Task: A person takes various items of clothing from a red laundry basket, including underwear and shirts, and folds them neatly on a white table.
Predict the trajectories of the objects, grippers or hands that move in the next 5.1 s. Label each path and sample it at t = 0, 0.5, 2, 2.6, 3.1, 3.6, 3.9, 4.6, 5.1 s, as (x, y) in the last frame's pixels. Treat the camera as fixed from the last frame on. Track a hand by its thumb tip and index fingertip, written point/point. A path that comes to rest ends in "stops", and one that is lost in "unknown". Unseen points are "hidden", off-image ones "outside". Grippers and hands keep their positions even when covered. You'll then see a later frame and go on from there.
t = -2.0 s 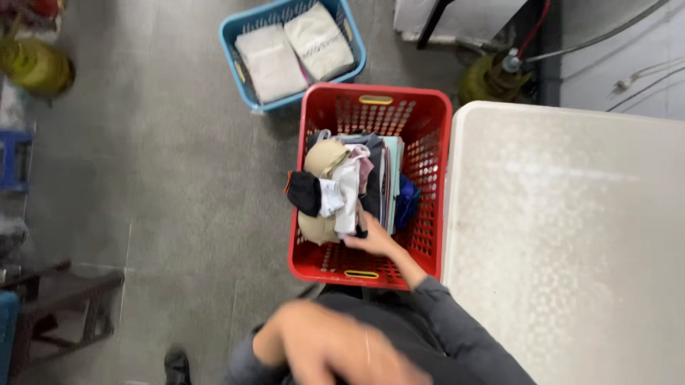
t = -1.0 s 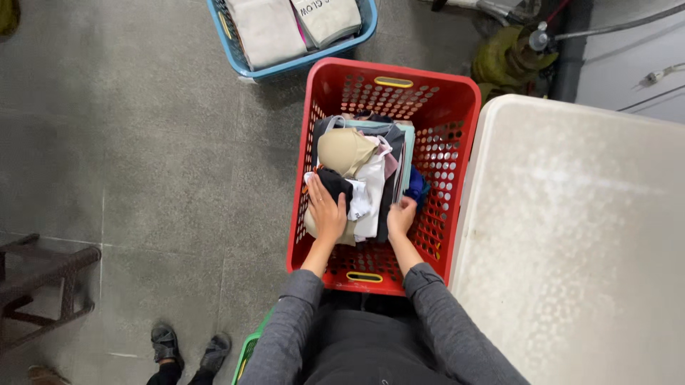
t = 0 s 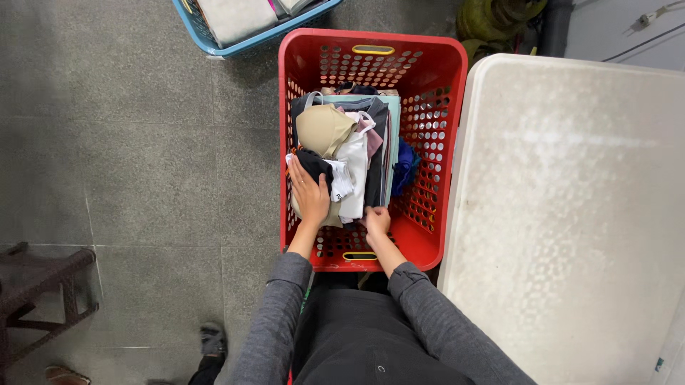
pile of bras and underwear: (336, 160) (334, 162) (329, 163) (338, 162) (358, 169) (369, 181) (367, 175) (391, 193) (506, 257)
left hand: (322, 179)/(296, 162) (319, 179)/(294, 162) (310, 234)/(340, 234) (295, 213)/(318, 202) (333, 214)/(324, 206) (372, 216)/(352, 204) (370, 205)/(343, 190) (415, 239)/(384, 206) (553, 324)/(513, 271)
right hand: (367, 210)/(371, 211) (372, 167)/(373, 176) (335, 171)/(365, 158) (352, 160)/(369, 153) (380, 166)/(384, 153) (397, 176)/(403, 160) (392, 171)/(396, 156) (419, 195)/(423, 172) (552, 271)/(561, 249)

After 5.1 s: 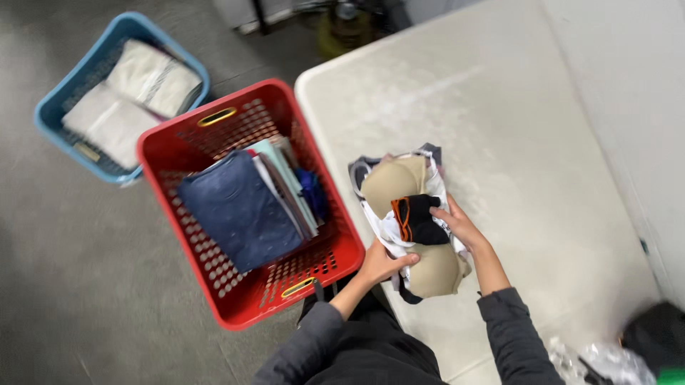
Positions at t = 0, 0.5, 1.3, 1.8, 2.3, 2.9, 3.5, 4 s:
pile of bras and underwear: (411, 222) (436, 227) (521, 80) (517, 71) (534, 68) stops
left hand: (424, 260)/(394, 232) (464, 260)/(439, 235) (522, 98)/(479, 96) (531, 26)/(485, 34) (432, 145)/(426, 124) (269, 267)/(256, 263) (265, 276)/(268, 280) (257, 264)/(271, 275)
right hand: (429, 214)/(437, 192) (472, 217)/(476, 207) (592, 92)/(618, 76) (558, 103)/(578, 111) (516, 163)/(534, 167) (294, 274)/(294, 258) (287, 248)/(301, 254) (276, 246)/(288, 254)

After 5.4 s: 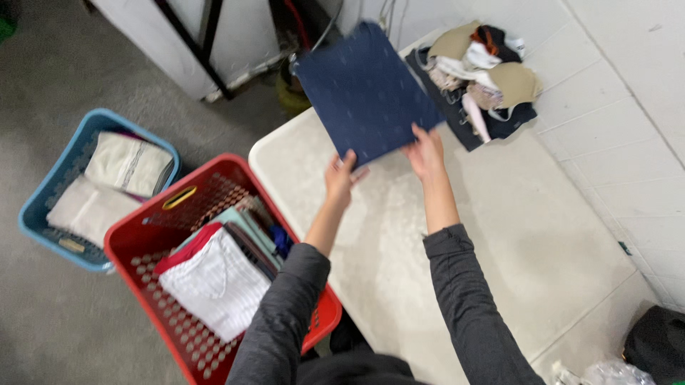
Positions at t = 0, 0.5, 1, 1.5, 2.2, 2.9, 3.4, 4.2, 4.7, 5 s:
navy patterned shirt: (367, 94) (399, 124) (405, 118) stops
white striped garment: (214, 283) (214, 283) (214, 283) (220, 279) (203, 291) (264, 120) (332, 164) (333, 157) stops
red printed T-shirt: (187, 248) (187, 248) (187, 248) (187, 248) (187, 248) (187, 248) (187, 248) (187, 248) (212, 280) (204, 284)
left hand: (354, 150)/(348, 146) (400, 183)/(391, 179) (269, 267)/(271, 261) (206, 366)/(207, 359) (195, 342)/(229, 337) (252, 186)/(228, 180) (336, 223)/(327, 217) (207, 366)/(216, 357) (230, 353)/(239, 344) (229, 345)/(244, 340)
right hand: (411, 119)/(419, 118) (450, 165)/(457, 158) (354, 259)/(361, 248) (270, 305)/(284, 297) (236, 305)/(246, 303) (333, 130)/(343, 137) (393, 184)/(404, 185) (264, 306)/(281, 300) (266, 300)/(285, 295) (253, 300)/(265, 295)

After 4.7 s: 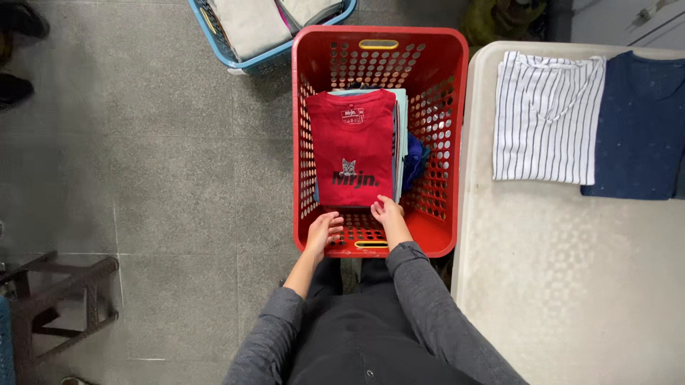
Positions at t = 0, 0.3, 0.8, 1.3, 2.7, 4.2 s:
red printed T-shirt: (353, 148) (351, 147) (369, 138) (547, 254) outside outside
blue shorts with black stripes: hidden hidden (390, 182) (390, 182) (390, 182) (360, 146)
left hand: (333, 220)/(339, 217) (338, 213)/(343, 217) (334, 165)/(338, 163) (496, 297)/(464, 266) outside (329, 259)/(333, 246)
right hand: (376, 197)/(389, 204) (369, 190)/(377, 192) (413, 155)/(420, 135) (595, 315)/(597, 306) outside (379, 196)/(397, 206)

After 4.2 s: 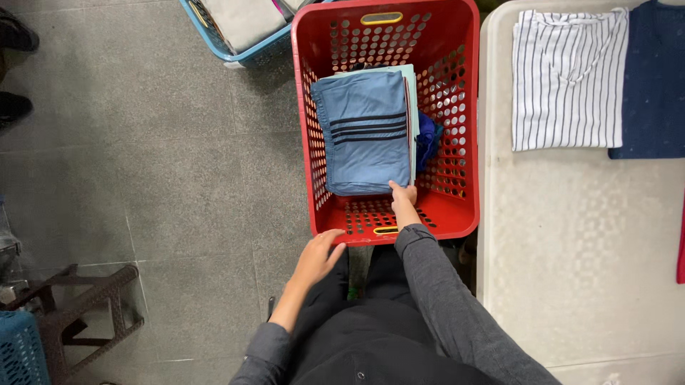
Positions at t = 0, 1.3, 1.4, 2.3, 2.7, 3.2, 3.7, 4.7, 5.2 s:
blue shorts with black stripes: (364, 133) (486, 136) (562, 133) (643, 251) (654, 234) (646, 231) stops
folded denim jeans: hidden (374, 142) (374, 142) (374, 142) (374, 142) (374, 142) (374, 142) (363, 140) (379, 156)
left hand: (343, 251)/(346, 238) (428, 149)/(415, 145) (491, 145)/(476, 132) (589, 269)/(570, 243) (625, 222)/(600, 194) (613, 224)/(584, 196) (531, 214)/(521, 188) (283, 223)/(291, 216) (336, 174)/(335, 186)
right hand: (388, 183)/(406, 191) (542, 132)/(550, 117) (647, 135)/(641, 123) (610, 285)/(647, 296) (611, 262)/(655, 265) (613, 265)/(656, 275) (607, 285)/(650, 307) (381, 177)/(402, 176) (403, 178)/(407, 143)

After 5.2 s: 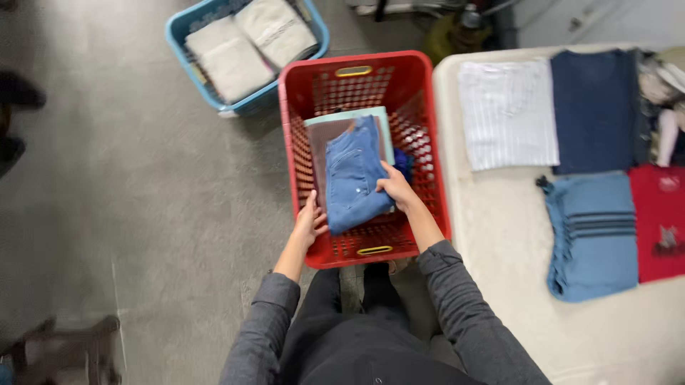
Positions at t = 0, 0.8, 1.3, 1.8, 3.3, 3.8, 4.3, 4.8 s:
folded denim jeans: (355, 176) (524, 240) (521, 226) (530, 227) stops
red and white striped garment: (321, 144) (321, 144) (321, 144) (321, 144) (352, 170) (479, 272) (492, 336) (495, 333)
left hand: (318, 194)/(319, 207) (503, 267)/(480, 249) (479, 240)/(459, 229) (334, 236)/(337, 234) (308, 200)/(304, 206) (451, 291)/(447, 285) (493, 336)/(468, 319) outside/(549, 374)
right hand: (377, 194)/(379, 165) (478, 275)/(504, 246) (482, 247)/(508, 228) (394, 205)/(398, 203) (371, 182)/(376, 167) (558, 350)/(555, 314) outside outside

